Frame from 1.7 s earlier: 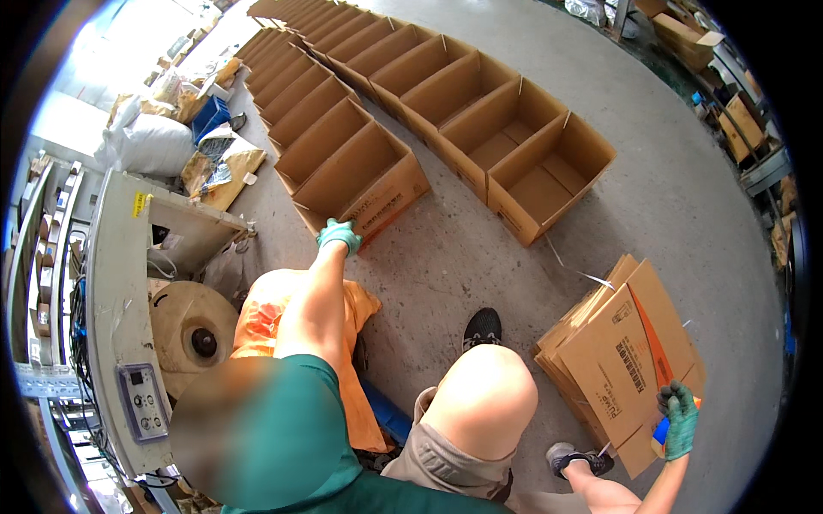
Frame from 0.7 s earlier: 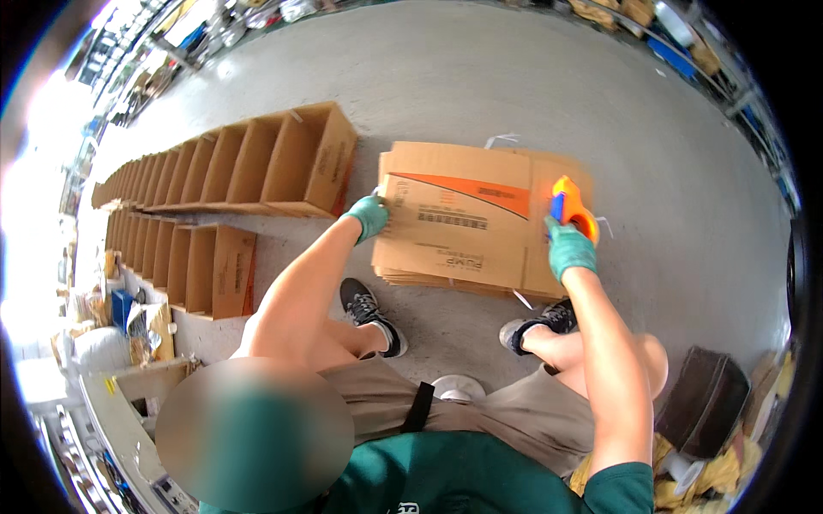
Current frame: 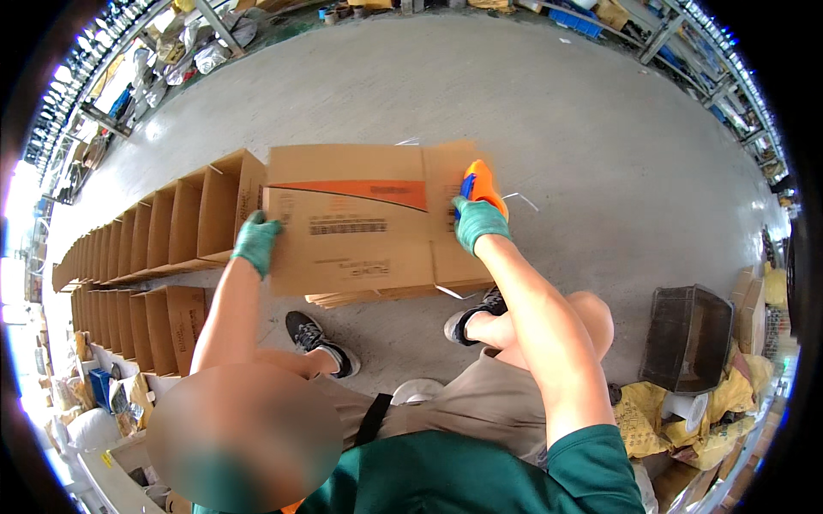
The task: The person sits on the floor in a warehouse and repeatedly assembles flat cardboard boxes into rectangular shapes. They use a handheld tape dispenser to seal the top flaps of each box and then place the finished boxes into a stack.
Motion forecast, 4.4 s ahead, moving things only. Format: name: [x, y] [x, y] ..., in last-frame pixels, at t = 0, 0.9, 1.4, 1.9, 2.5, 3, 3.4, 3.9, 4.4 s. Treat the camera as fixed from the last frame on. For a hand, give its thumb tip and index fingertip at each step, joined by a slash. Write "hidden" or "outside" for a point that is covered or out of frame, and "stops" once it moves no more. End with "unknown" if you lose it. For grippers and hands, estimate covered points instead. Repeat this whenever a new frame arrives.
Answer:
blue and orange tape dispenser: [480, 190] [429, 245] [429, 245] [429, 245] [429, 245] [429, 245] [429, 245] [429, 245] [471, 201]
brown printed cardboard box: [373, 218] [292, 202] [290, 209] [319, 190] [328, 198] [339, 211] [334, 215] [341, 214] [343, 210]
left hand: [279, 222]/[278, 212] [213, 249]/[212, 236] [218, 254]/[217, 246] [270, 269]/[261, 236] [266, 226]/[236, 196] [253, 206]/[246, 183] [256, 206]/[253, 202] [253, 214]/[248, 206] [256, 209]/[258, 199]
right hand: [456, 202]/[466, 201] [404, 166]/[393, 120] [410, 174]/[391, 151] [408, 180]/[384, 173] [431, 104]/[445, 93] [417, 171]/[409, 154] [415, 176]/[406, 155] [457, 164]/[454, 147] [468, 223]/[472, 209]

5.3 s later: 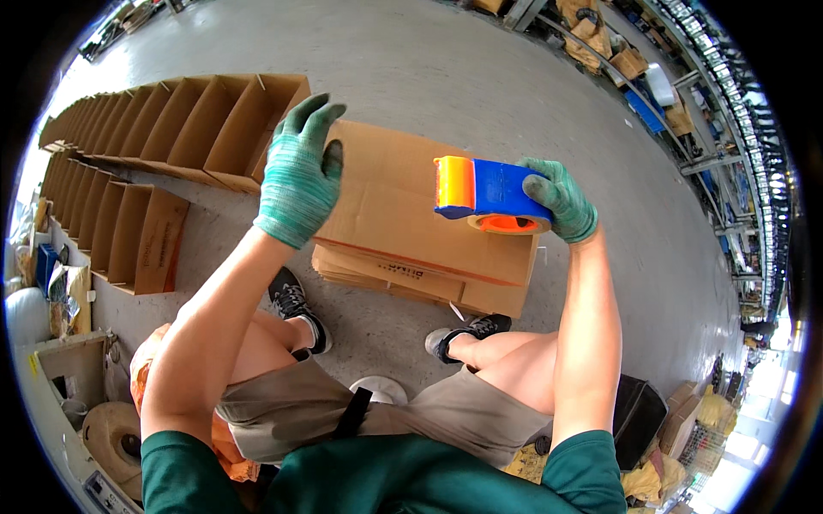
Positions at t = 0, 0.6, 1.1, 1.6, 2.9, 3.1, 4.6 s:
blue and orange tape dispenser: [492, 195] [498, 197] [470, 196] [464, 193] [479, 190] [587, 234] hidden
left hand: [334, 139]/[338, 108] [433, 180]/[450, 191] [263, 145]/[276, 147] [295, 156]/[305, 161] [358, 147]/[366, 133] [350, 152]/[359, 134] [354, 154]/[354, 124]
right hand: [524, 183]/[510, 192] [529, 184]/[515, 185] [499, 192]/[497, 188] [499, 192]/[497, 192] [500, 189]/[496, 192] [604, 238]/[607, 240] [515, 245]/[506, 239]

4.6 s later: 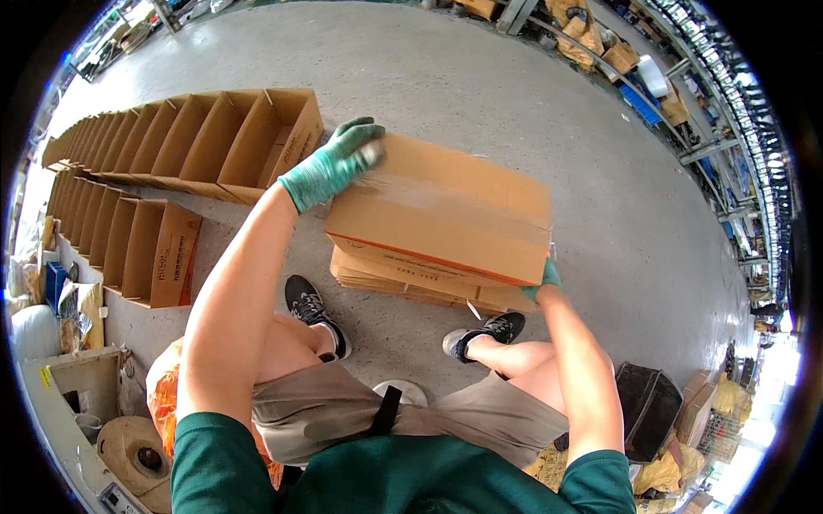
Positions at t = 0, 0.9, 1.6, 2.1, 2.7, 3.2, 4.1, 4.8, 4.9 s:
brown printed cardboard box: [441, 211] [468, 214] [456, 221] [451, 218] [396, 151] [255, 149] [196, 260] stops
left hand: [380, 159]/[378, 130] [385, 153]/[379, 120] [362, 146]/[358, 150] [319, 118]/[330, 123] [219, 98]/[288, 111] [173, 205]/[179, 198] [231, 295]/[225, 278] [238, 307]/[235, 290] [243, 305]/[238, 286]
right hand: [532, 246]/[523, 241] [510, 185]/[535, 163] [566, 191]/[538, 189] [540, 203]/[541, 190] [589, 205]/[580, 165] [486, 190]/[476, 143] [441, 376]/[429, 336] [366, 410]/[343, 375] [371, 407]/[348, 374]

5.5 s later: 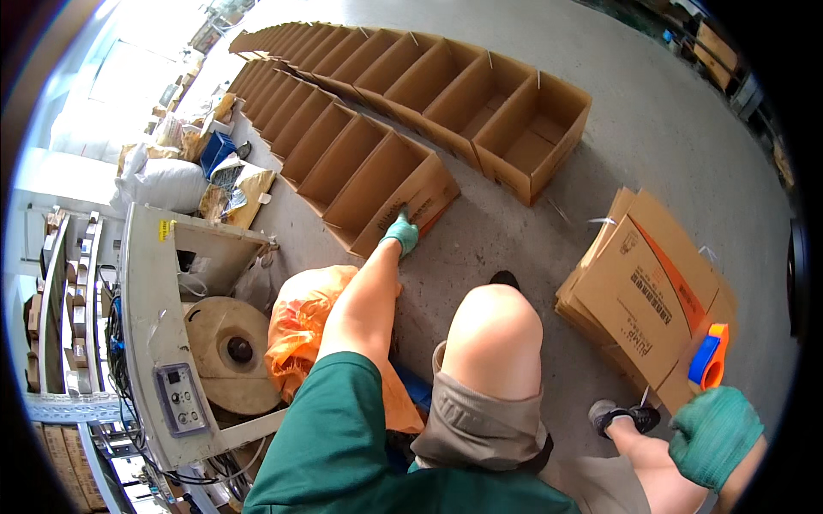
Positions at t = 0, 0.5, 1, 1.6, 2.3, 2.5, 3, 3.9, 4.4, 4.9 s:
blue and orange tape dispenser: [709, 359] [709, 359] [712, 353] [704, 350] [715, 408] stops
brown printed cardboard box: [391, 197] [375, 176] [504, 230] stops
brown printed cardboard box: [653, 302] [653, 302] [653, 302] [654, 297] [668, 231] [685, 250] [699, 243] [702, 283] [689, 295] [687, 293]
left hand: [407, 238]/[407, 226] [414, 210]/[410, 207] [577, 218]/[576, 213] [602, 230]/[597, 215] [555, 161]/[561, 129] [557, 169]/[566, 138] [572, 194]/[579, 168] [666, 238]/[651, 202] [656, 224]/[658, 177] [644, 220]/[647, 184]
right hand: [681, 453]/[680, 428] [687, 428]/[688, 419] [684, 377]/[699, 349] [688, 348]/[684, 349] [740, 341]/[760, 315] [749, 326]/[775, 295] [765, 345]/[770, 342] [756, 334]/[757, 319] [738, 329]/[751, 311] [732, 334]/[743, 313]

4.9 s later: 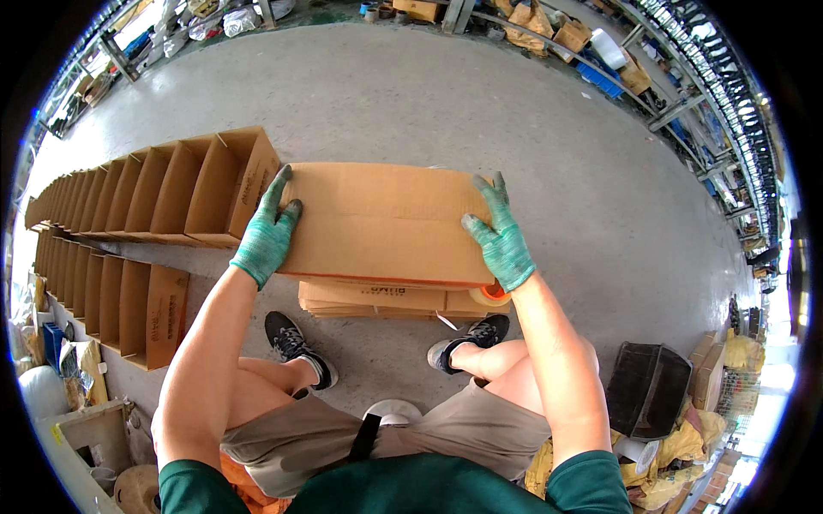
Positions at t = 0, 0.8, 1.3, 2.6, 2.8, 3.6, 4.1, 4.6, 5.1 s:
blue and orange tape dispenser: [491, 294] [531, 176] [440, 210] [406, 207] [403, 208] [585, 238] [508, 241] [513, 247] [485, 253]
brown printed cardboard box: [388, 225] [387, 226] [383, 228] [363, 228] [363, 228] [383, 226] stops
left hand: [298, 206]/[291, 174] [298, 209]/[293, 177] [300, 204]/[293, 165] [258, 195]/[269, 201] [283, 206]/[290, 214] [304, 193]/[310, 175] [316, 203]/[305, 174] [327, 205]/[314, 171] [315, 201]/[299, 164]
right hand: [472, 214]/[472, 189] [561, 179]/[550, 157] [473, 195]/[461, 189] [437, 211]/[449, 205] [436, 211]/[444, 197] [600, 239]/[597, 216] [511, 256]/[513, 240] [491, 240]/[492, 227] [330, 183]/[336, 155]

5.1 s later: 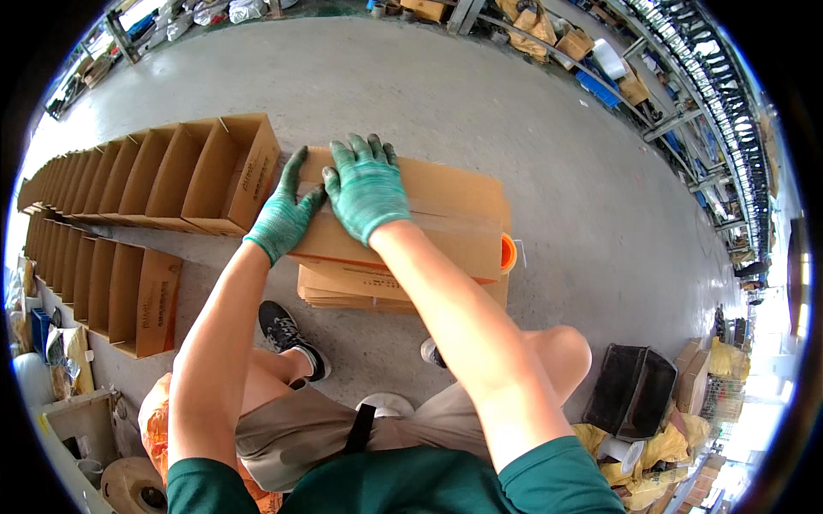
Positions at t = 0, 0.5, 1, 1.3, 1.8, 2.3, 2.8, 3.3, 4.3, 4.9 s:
blue and orange tape dispenser: [507, 253] [507, 253] [507, 253] [507, 253] [507, 253] [507, 253] [507, 253] [507, 253] [484, 241] [486, 243]
brown printed cardboard box: [125, 292] [125, 292] [125, 292] [125, 292] [125, 292] [125, 292] [109, 290] [100, 286] stops
brown printed cardboard box: [158, 301] [158, 301] [158, 301] [158, 301] [158, 301] [158, 301] [129, 290] [114, 292] stops
brown printed cardboard box: [396, 216] [391, 219] [363, 163] [231, 185] [183, 312] [184, 304] [170, 298] [145, 301] [145, 301] hidden
brown printed cardboard box: [392, 285] [392, 285] [392, 285] [392, 285] [392, 285] [392, 285] [392, 285] [392, 285] [427, 236] [378, 174]
left hand: [322, 189]/[307, 151] [286, 171]/[311, 182] [214, 149]/[255, 167] [131, 242]/[138, 234] [158, 368]/[158, 369] [212, 344]/[207, 335] [174, 321]/[166, 311] [169, 283]/[169, 280] [308, 213]/[305, 206] [214, 184]/[215, 170]
right hand: [339, 171]/[346, 145] [504, 182]/[484, 183] [552, 182]/[510, 149] [490, 188]/[436, 154] [487, 189]/[457, 187] [453, 219]/[437, 226] [448, 221]/[441, 229] [457, 230]/[460, 220] [464, 253]/[461, 247] [462, 259]/[467, 236]

